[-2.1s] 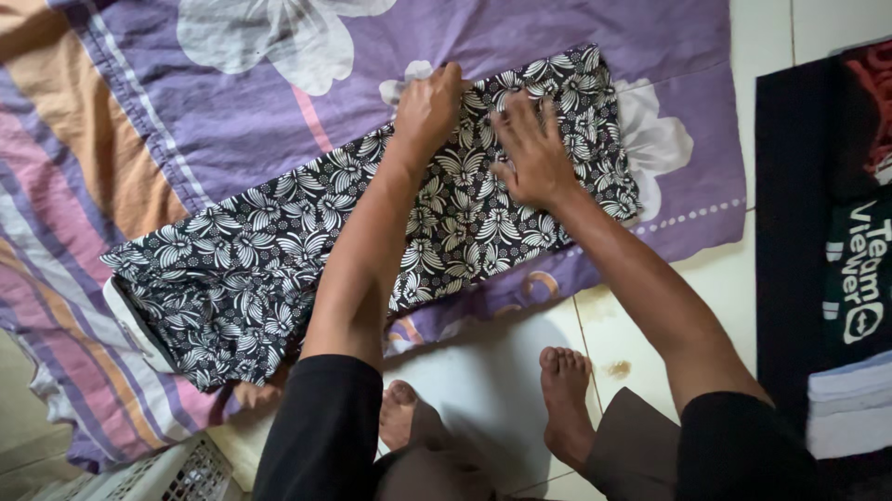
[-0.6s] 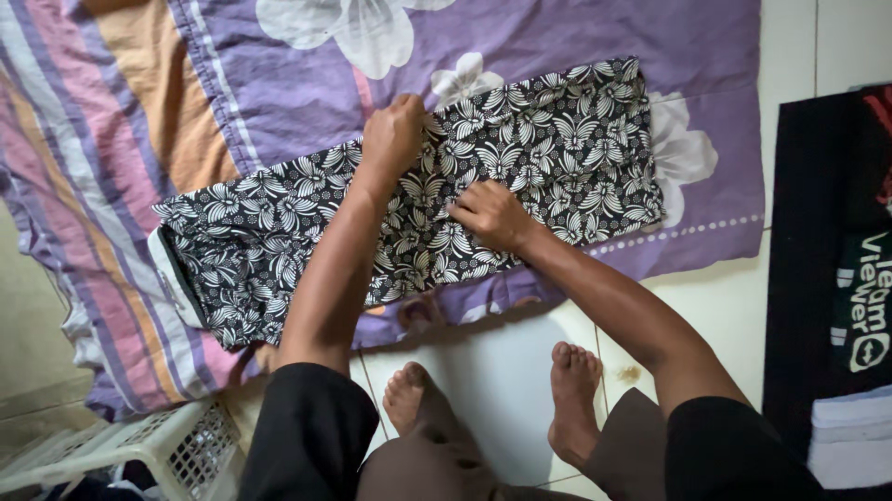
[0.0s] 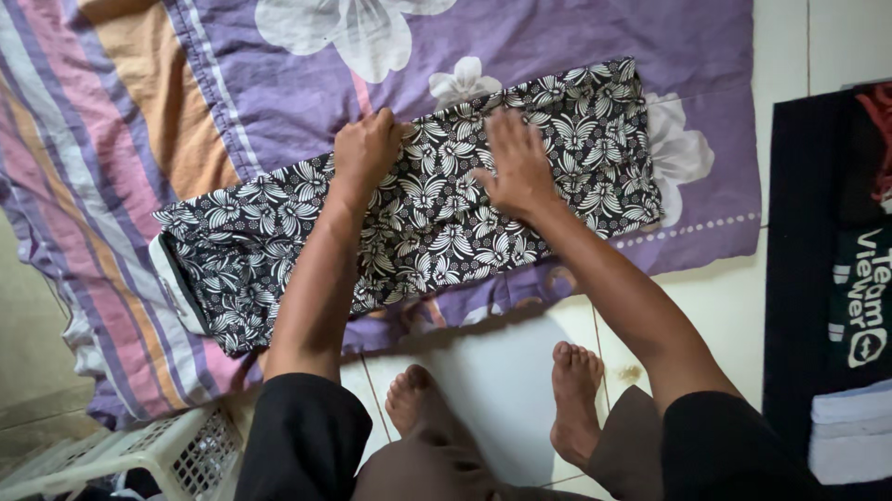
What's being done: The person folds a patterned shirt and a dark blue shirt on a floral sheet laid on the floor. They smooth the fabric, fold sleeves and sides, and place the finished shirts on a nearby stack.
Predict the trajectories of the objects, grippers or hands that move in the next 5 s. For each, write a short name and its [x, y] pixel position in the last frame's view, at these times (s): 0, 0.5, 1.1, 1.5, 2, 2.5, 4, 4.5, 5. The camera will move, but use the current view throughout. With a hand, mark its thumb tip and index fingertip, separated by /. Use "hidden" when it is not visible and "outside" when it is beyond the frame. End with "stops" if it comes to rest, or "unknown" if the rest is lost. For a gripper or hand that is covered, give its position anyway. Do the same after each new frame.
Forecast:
black and white patterned shirt: [411, 206] [411, 209] [410, 210] [402, 212] [402, 212] [402, 212] [375, 197] [389, 195] [407, 177]
left hand: [410, 122]/[388, 131] [469, 179]/[470, 133] [492, 179]/[494, 126] [498, 178]/[487, 120] [415, 180]/[392, 128] [263, 189]/[226, 156] [189, 196]/[162, 183] [261, 253]/[266, 237] [255, 217]/[187, 180]
right hand: [474, 165]/[493, 114] [499, 159]/[517, 114] [501, 95]/[505, 85] [546, 126]/[569, 84] [596, 83]/[642, 52] [306, 197]/[284, 150] [323, 276]/[286, 233] [319, 224]/[297, 175] [328, 154]/[330, 142]

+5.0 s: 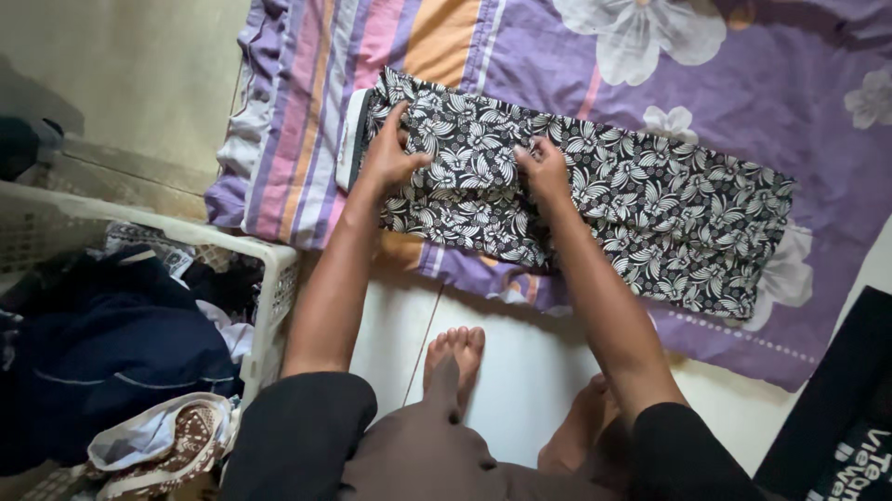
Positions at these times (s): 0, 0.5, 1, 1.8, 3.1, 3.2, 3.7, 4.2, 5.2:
black and white patterned shirt: [571, 202] [568, 210] [571, 212] [557, 240] [525, 191] [520, 182] [521, 169] [527, 174] [511, 183]
left hand: [431, 159]/[402, 100] [440, 155]/[429, 108] [475, 175]/[463, 123] [723, 295]/[741, 259] [512, 180]/[518, 165] [477, 173]/[484, 156] [426, 146]/[430, 113] [438, 105]/[420, 59] [476, 163]/[464, 143]
right hand: [517, 149]/[520, 143] [499, 160]/[526, 121] [567, 183]/[601, 153] [738, 281]/[763, 280] [583, 143]/[603, 99] [544, 143]/[562, 93] [464, 169]/[472, 120] [464, 180]/[455, 139] [608, 137]/[626, 130]

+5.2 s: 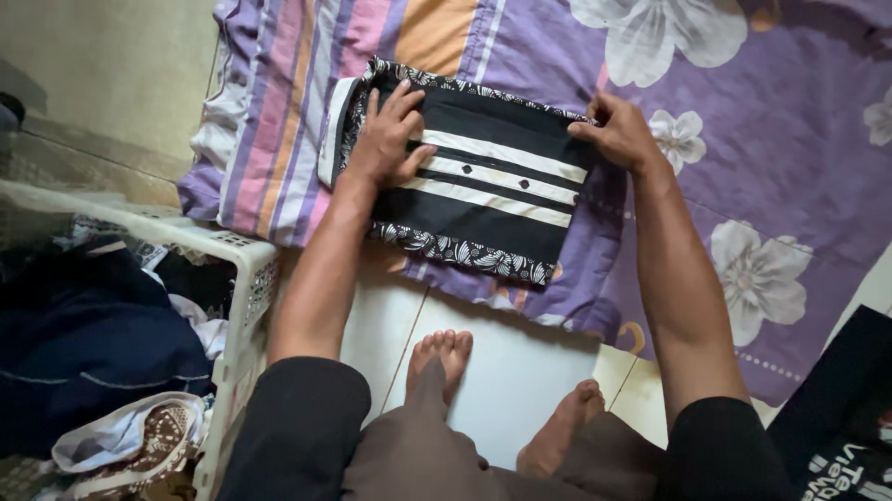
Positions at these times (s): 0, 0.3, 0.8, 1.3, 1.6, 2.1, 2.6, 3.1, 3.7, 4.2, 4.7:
black and white patterned shirt: [467, 174] [470, 170] [472, 164] [471, 168] [471, 168] [464, 152] [442, 123] [560, 48] [518, 126] [521, 136] [524, 142]
left hand: [430, 151]/[418, 127] [391, 145]/[396, 137] [418, 126]/[431, 95] [424, 95]/[403, 48] [443, 183]/[434, 138] [446, 172]/[404, 135] [459, 62]/[456, 80] outside [435, 33]/[435, 17] [433, 44]/[427, 48] [451, 152]/[438, 140]
right hand: [573, 131]/[593, 125] [585, 132]/[599, 130] [551, 131]/[571, 105] [498, 162]/[526, 120] [473, 195]/[498, 150] [544, 187]/[594, 158] [527, 181]/[521, 153] [555, 220]/[542, 204] [567, 167]/[567, 146] [612, 88]/[621, 99] [584, 157]/[604, 162]

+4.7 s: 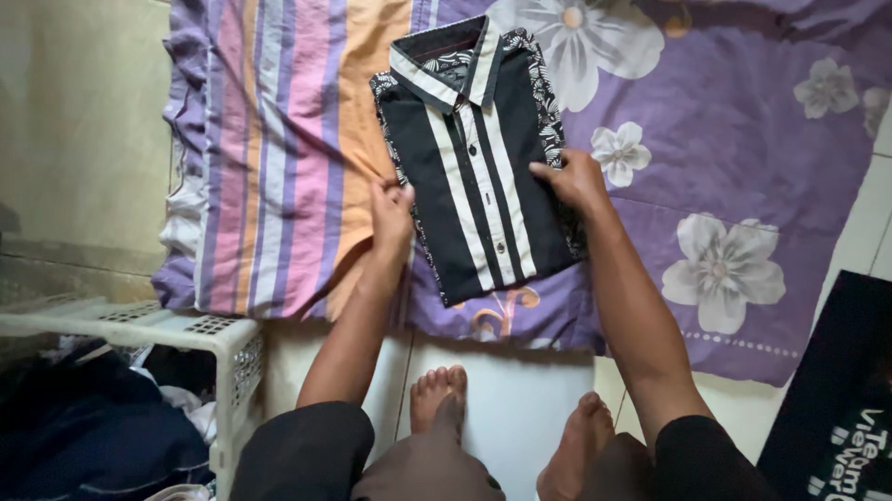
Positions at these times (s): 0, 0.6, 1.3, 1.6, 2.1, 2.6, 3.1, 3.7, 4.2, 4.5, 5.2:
black and white patterned shirt: [477, 164] [482, 161] [491, 156] [520, 156] [731, 275] outside outside outside outside outside outside
left hand: [412, 188]/[398, 178] [454, 256]/[444, 238] [440, 120]/[424, 103] [495, 97]/[485, 71] [792, 204]/[796, 170] outside outside outside outside outside outside
right hand: [535, 166]/[556, 167] [557, 202]/[576, 191] [538, 125]/[553, 96] [574, 128]/[588, 102] [860, 319]/[881, 304] outside outside outside outside outside outside

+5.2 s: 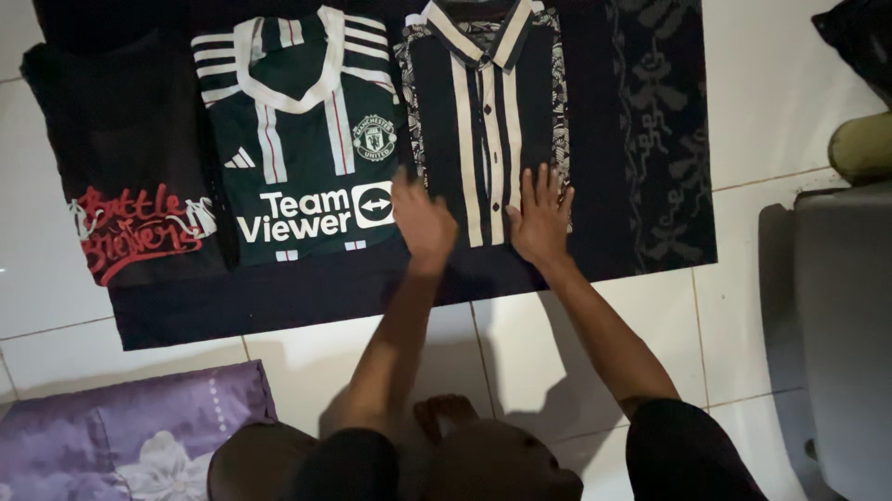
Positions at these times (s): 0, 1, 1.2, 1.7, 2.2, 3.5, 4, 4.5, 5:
left hand: [440, 199]/[424, 181] [110, 294]/[102, 288] outside outside outside outside unknown
right hand: [509, 205]/[530, 171] [110, 282]/[114, 257] outside outside outside unknown

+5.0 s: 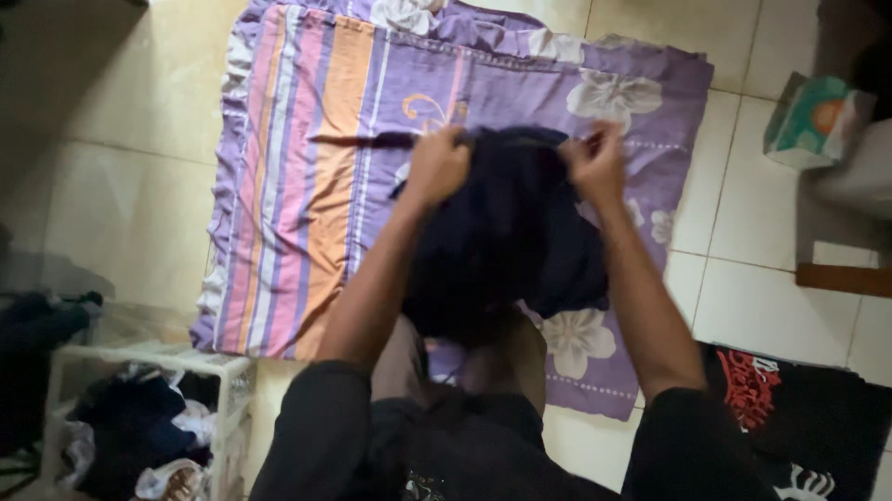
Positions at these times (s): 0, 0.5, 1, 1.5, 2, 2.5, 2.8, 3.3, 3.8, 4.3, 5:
dark blue shirt: [505, 223] [483, 196] [476, 217] [462, 265] [441, 277] [456, 223] [458, 249] [434, 233] [447, 272] [454, 253] [437, 253]
left hand: [464, 143]/[467, 137] [442, 177]/[447, 156] [461, 214]/[464, 200] [457, 278]/[457, 271] [409, 236]/[412, 222] [425, 191]/[421, 173] [474, 254]/[477, 240] [359, 164]/[361, 173] [438, 241]/[430, 221] [417, 204]/[412, 189] [417, 196]/[401, 163]
right hand: [558, 156]/[586, 129] [483, 162]/[477, 150] [541, 169]/[535, 168] [463, 251]/[476, 217] [469, 228]/[476, 213] [490, 186]/[501, 186] [438, 216]/[438, 205] [498, 204]/[492, 205] [473, 217]/[470, 208] [513, 169]/[540, 146] [473, 196]/[486, 203]

